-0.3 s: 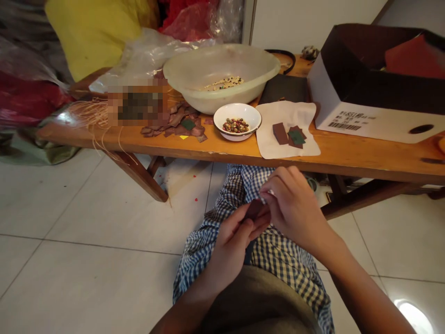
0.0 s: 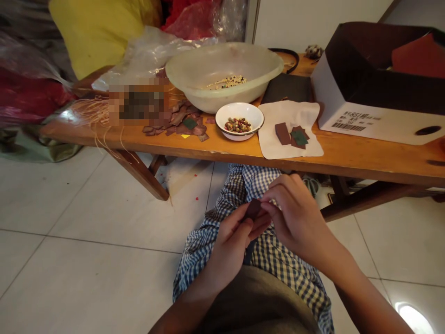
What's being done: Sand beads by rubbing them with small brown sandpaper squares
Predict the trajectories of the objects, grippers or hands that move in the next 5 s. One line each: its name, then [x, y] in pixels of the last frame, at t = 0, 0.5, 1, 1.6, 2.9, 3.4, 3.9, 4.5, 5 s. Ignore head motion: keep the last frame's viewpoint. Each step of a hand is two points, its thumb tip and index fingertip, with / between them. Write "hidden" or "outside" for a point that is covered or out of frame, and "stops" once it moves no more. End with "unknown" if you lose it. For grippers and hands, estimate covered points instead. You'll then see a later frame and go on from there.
folded brown sandpaper square: [253, 209] [253, 207] [250, 208] [252, 209] [242, 208] stops
left hand: [254, 218]/[262, 205] [256, 217]/[263, 205] [253, 216]/[253, 204] [256, 217]/[256, 208] [246, 213]/[242, 209] [242, 211]/[238, 207] [243, 214]/[238, 211] [245, 214]/[241, 209] [246, 214]/[242, 208]
right hand: [269, 199]/[264, 203] [268, 199]/[264, 204] [271, 211]/[266, 212] [267, 210]/[262, 213] unknown

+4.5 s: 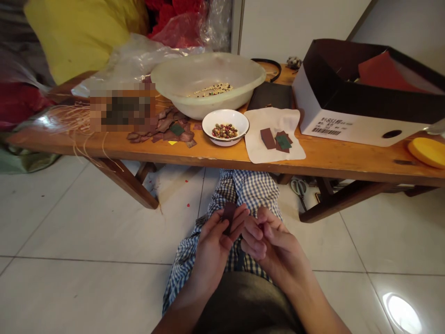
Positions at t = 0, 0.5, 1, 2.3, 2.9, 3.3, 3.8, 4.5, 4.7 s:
folded brown sandpaper square: [228, 214] [228, 215] [231, 207] [255, 213] [251, 211] [252, 206] [247, 200] [252, 199] [252, 205]
left hand: [233, 219]/[229, 214] [234, 219]/[230, 213] [236, 213]/[238, 201] [250, 204]/[263, 208] [248, 205]/[252, 204] [250, 208]/[251, 202] [245, 204]/[247, 199] [248, 206]/[252, 200] [248, 207]/[251, 199]
right hand: [263, 228]/[263, 224] [265, 231]/[263, 223] [269, 218]/[268, 214] [268, 198]/[262, 198] [260, 202]/[248, 200] [262, 202]/[256, 200] [277, 203]/[277, 206] [260, 202]/[254, 206] [260, 201]/[255, 206]

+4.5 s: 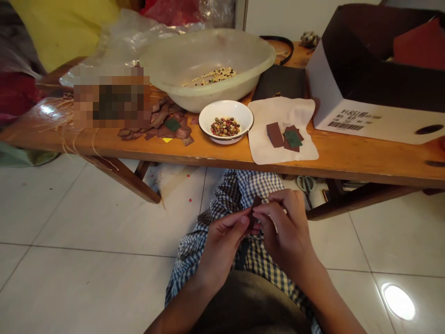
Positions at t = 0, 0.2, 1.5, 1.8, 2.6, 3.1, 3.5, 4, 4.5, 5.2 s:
folded brown sandpaper square: [254, 209] [255, 215] [251, 209] [250, 209] [251, 215] [251, 217] [255, 215] [254, 214] [256, 222] [256, 227]
left hand: [250, 217]/[254, 210] [250, 217]/[253, 208] [247, 218]/[251, 210] [246, 218]/[250, 211] [248, 218]/[251, 210] [247, 219]/[251, 212] [249, 219]/[253, 211] [249, 217]/[253, 210] [253, 223]/[256, 207] [255, 226]/[259, 212]
right hand: [263, 212]/[257, 217] [263, 210]/[258, 216] [257, 213]/[251, 217] [255, 212]/[251, 217] [261, 214]/[256, 220] [260, 215]/[256, 222] [263, 216]/[258, 223] [265, 214]/[260, 219] [274, 208]/[271, 211] [267, 217]/[261, 223]

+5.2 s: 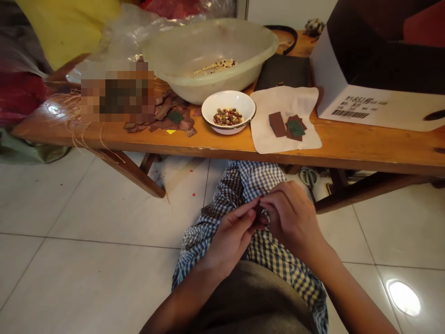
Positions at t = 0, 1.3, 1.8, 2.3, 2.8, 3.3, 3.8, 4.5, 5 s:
folded brown sandpaper square: [258, 213] [229, 199] [230, 203] [239, 205] [248, 210] stops
left hand: [257, 212]/[261, 199] [229, 198]/[230, 191] [230, 202]/[231, 194] [237, 202]/[240, 193] [245, 207]/[249, 198] [243, 208]/[247, 197] [242, 209]/[246, 199] [241, 209]/[245, 199] [244, 209]/[248, 201]
right hand: [269, 203]/[263, 209] [265, 213]/[262, 212] [260, 215]/[257, 213] [258, 213]/[256, 211] [261, 233]/[264, 225] [264, 230]/[267, 221] [268, 228]/[273, 223] [274, 217]/[276, 212] [270, 223]/[272, 217]

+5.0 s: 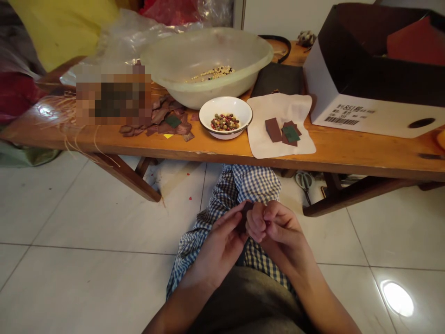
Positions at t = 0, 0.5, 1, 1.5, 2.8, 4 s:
right hand: [267, 228]/[269, 222] [268, 224]/[269, 219] [255, 211]/[249, 214] [255, 208]/[250, 212] [256, 205]/[251, 210] [258, 202]/[253, 204]

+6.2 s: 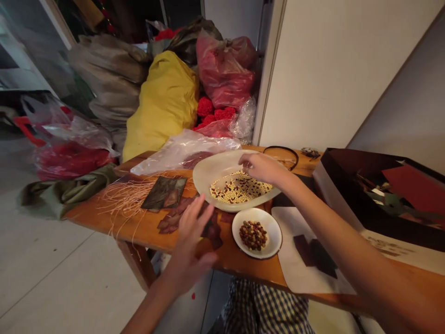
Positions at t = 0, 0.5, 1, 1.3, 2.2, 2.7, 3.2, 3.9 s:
brown sandpaper rectangle: [304, 250] [304, 250] [304, 250] [304, 250] [304, 250] hidden hidden [315, 314]
left hand: [212, 257]/[213, 209] [238, 242]/[227, 204] [235, 237]/[227, 203] [228, 226]/[228, 203] [214, 215]/[220, 205] [330, 283]/[329, 262] [313, 260]/[310, 250] [330, 315]/[334, 324]
right hand: [246, 169]/[242, 166] [233, 180]/[234, 178] [230, 180]/[231, 177] [234, 177]/[234, 174] [335, 222]/[339, 226] [337, 254]/[329, 251] [353, 255]/[347, 249] [390, 321]/[389, 314]

